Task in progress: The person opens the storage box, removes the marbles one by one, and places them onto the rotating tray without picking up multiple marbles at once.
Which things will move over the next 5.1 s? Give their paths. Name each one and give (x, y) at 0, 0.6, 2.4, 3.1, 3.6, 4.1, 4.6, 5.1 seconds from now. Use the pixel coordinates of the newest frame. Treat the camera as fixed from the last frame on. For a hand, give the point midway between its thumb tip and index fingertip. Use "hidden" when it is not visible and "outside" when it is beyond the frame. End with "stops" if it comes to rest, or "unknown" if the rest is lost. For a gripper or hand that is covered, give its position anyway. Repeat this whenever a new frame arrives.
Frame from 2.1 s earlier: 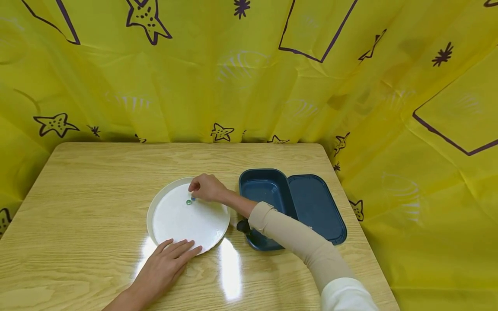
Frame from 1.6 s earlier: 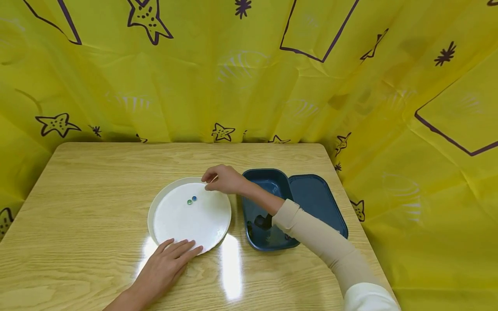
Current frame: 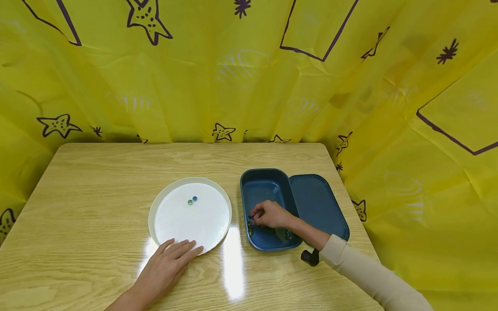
green glass marble: (250, 224) (250, 223) (247, 197) (220, 193) (202, 194) (192, 193) (187, 196) (187, 197)
right hand: (256, 220) (253, 223) (250, 197) (224, 195) (206, 196) (196, 194) (191, 196) (190, 197)

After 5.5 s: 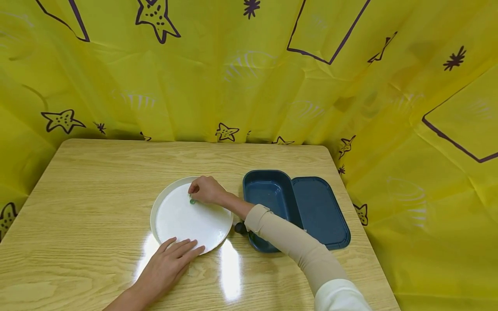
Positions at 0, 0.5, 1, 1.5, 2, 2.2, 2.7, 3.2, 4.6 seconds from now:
right hand: (193, 197) (194, 197) (194, 198) (193, 190) (212, 180) (227, 179) (258, 199) (258, 216) (256, 231)

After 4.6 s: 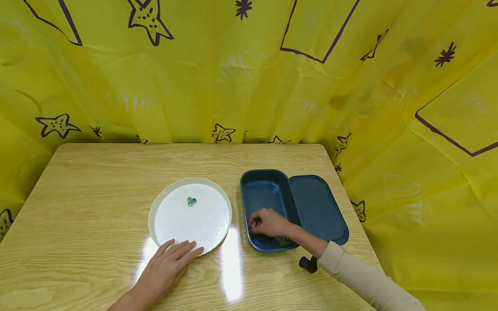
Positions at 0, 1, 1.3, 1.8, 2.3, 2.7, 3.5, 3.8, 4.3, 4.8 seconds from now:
red-brown glass marble: (251, 229) (251, 209) (246, 200) (230, 192) (211, 193) (201, 196) (199, 203) (201, 205) stops
right hand: (254, 230) (254, 210) (250, 201) (233, 194) (214, 194) (204, 197) (203, 206) stops

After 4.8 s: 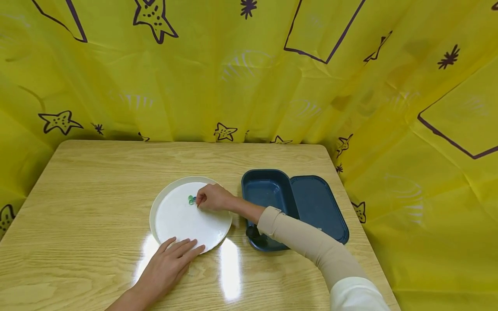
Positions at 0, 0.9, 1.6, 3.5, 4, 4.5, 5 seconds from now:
yellow-green glass marble: (252, 235) (252, 235) (252, 235) (253, 236) (253, 227) (243, 208) (226, 201)
right hand: (203, 207) (207, 201) (241, 200) (258, 241) (256, 230) (246, 210) (228, 203)

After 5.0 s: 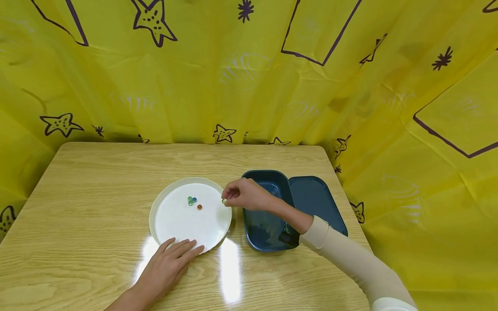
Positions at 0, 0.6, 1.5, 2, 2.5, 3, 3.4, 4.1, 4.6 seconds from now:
yellow-green glass marble: (224, 200) (204, 196) (193, 202) (194, 204) stops
right hand: (227, 203) (207, 199) (196, 204) (197, 205) (198, 206) (198, 207) (198, 207) (199, 207) (202, 199)

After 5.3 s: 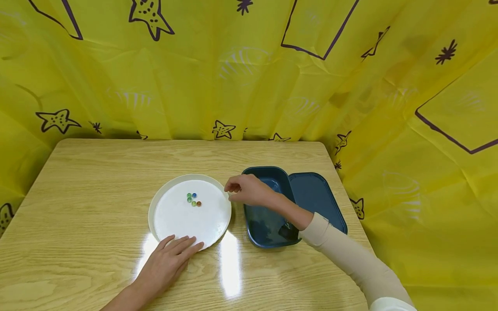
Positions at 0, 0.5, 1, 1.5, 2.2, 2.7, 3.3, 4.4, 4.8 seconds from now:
greenish clear glass marble: hidden (287, 223) hidden hidden hidden hidden (282, 214) (244, 194) (230, 192)
right hand: (231, 196) (262, 208) (275, 215) (284, 217) (286, 219) (285, 218) (283, 210) (248, 195) (233, 192)

